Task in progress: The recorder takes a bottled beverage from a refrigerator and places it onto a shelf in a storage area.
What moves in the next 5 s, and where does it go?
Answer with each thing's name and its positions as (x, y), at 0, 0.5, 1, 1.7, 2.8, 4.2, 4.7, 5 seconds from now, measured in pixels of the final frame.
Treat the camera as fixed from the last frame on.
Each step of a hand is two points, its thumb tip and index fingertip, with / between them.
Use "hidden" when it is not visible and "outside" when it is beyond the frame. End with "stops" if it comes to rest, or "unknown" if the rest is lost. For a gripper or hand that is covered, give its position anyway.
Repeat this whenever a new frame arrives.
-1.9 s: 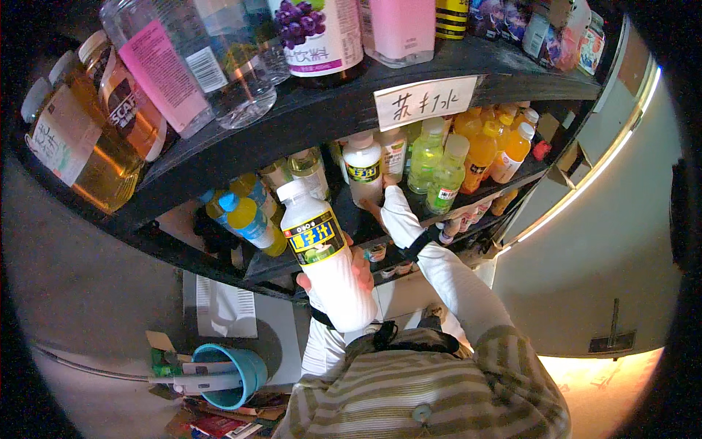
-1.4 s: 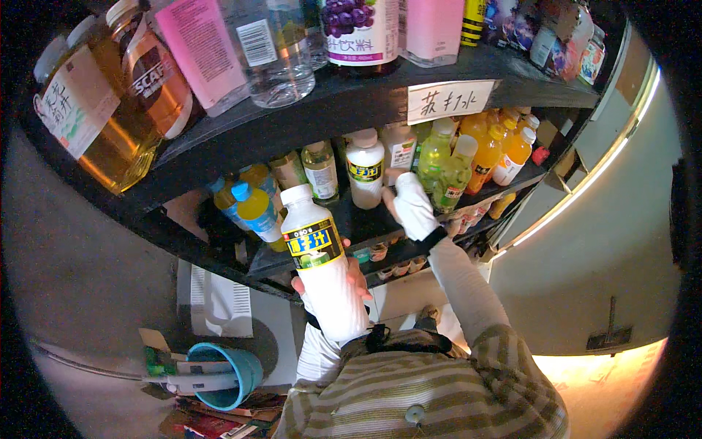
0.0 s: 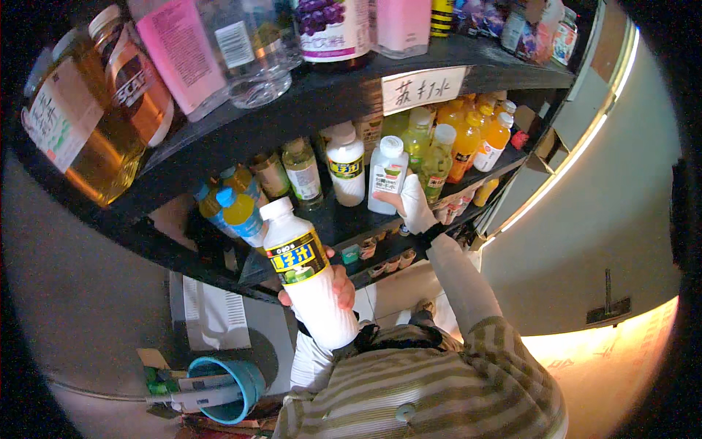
white coconut juice bottle with yellow and black label: (308, 274) (309, 271) (299, 286) (308, 287) (303, 282) (313, 281) (339, 249) (367, 245)
square white coconut water bottle: (387, 178) (381, 232) (381, 256) (385, 252) (387, 238) (371, 151) (382, 149) (382, 149)
left hand: (274, 298)/(326, 244) (274, 291)/(330, 245) (264, 306)/(318, 258) (273, 307)/(330, 263) (271, 298)/(321, 255) (280, 295)/(331, 254) (309, 258)/(325, 235) (300, 270)/(325, 245)
right hand: (376, 191)/(384, 167) (379, 251)/(360, 229) (399, 274)/(355, 250) (399, 230)/(353, 249) (375, 256)/(379, 224) (378, 163)/(389, 163) (344, 265)/(341, 234) (380, 242)/(345, 240)

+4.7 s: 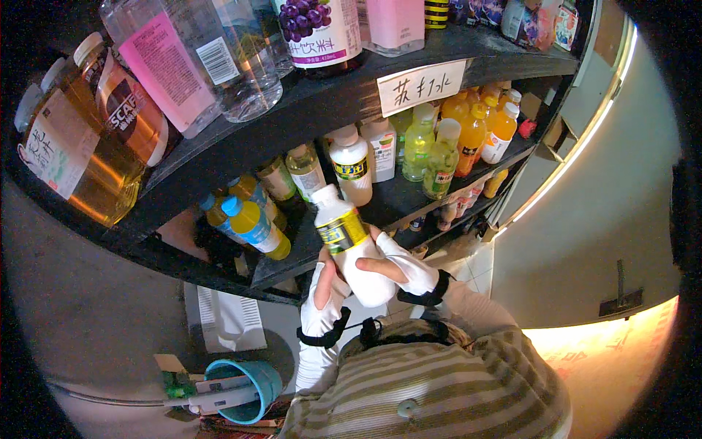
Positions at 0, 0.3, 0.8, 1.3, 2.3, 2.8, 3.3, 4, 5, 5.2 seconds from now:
white coconut juice bottle with yellow and black label: (352, 247) (381, 242) (383, 229) (382, 189) (374, 195) (368, 188) (365, 192) (342, 211) (396, 210) (370, 197)
pale door with metal handle: (609, 214) (609, 214) (609, 214) (609, 214) (609, 214) (609, 214) (609, 214) (609, 214) (609, 214) (644, 194)
left hand: (323, 258)/(338, 233) (315, 270)/(339, 244) (329, 255)/(342, 249) (338, 255)/(347, 251) (376, 228)/(342, 202) (383, 209)/(345, 190) (376, 238)/(358, 226) (366, 200)/(331, 191) (419, 206)/(391, 186) (398, 189)/(353, 179)
right hand: (358, 263)/(354, 231) (393, 239)/(358, 238) (390, 228)/(366, 222) (363, 206)/(397, 162) (368, 223)/(383, 195) (381, 224)/(384, 191) (518, 210)/(507, 208) (641, 314)/(651, 313) (635, 309)/(639, 300) (640, 312)/(640, 299)

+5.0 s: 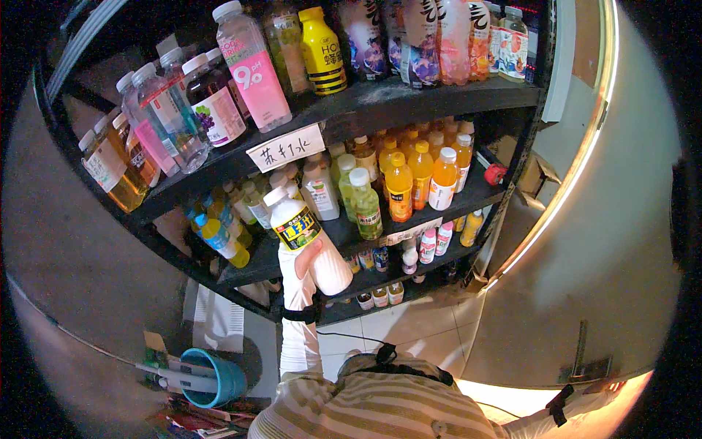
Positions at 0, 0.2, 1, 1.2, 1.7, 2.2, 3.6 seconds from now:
white coconut juice bottle with yellow and black label: (307, 241) (296, 231) (291, 215) (288, 217) (301, 225) stops
pale door with metal handle: (609, 241) (611, 238) (644, 236) (645, 227) (629, 212) (600, 182) (455, 99)
left hand: (319, 240)/(303, 223) (316, 226)/(284, 215) (317, 219)/(285, 215) (311, 220)/(279, 217) (340, 251)/(301, 244) (474, 305)/(488, 286) (443, 300)/(441, 275)
right hand: (614, 378)/(622, 367) (615, 385)/(620, 368) (567, 378)/(586, 377) (542, 379)/(565, 372) (518, 342)/(538, 329) (496, 325)/(512, 310) (447, 296)/(465, 281)

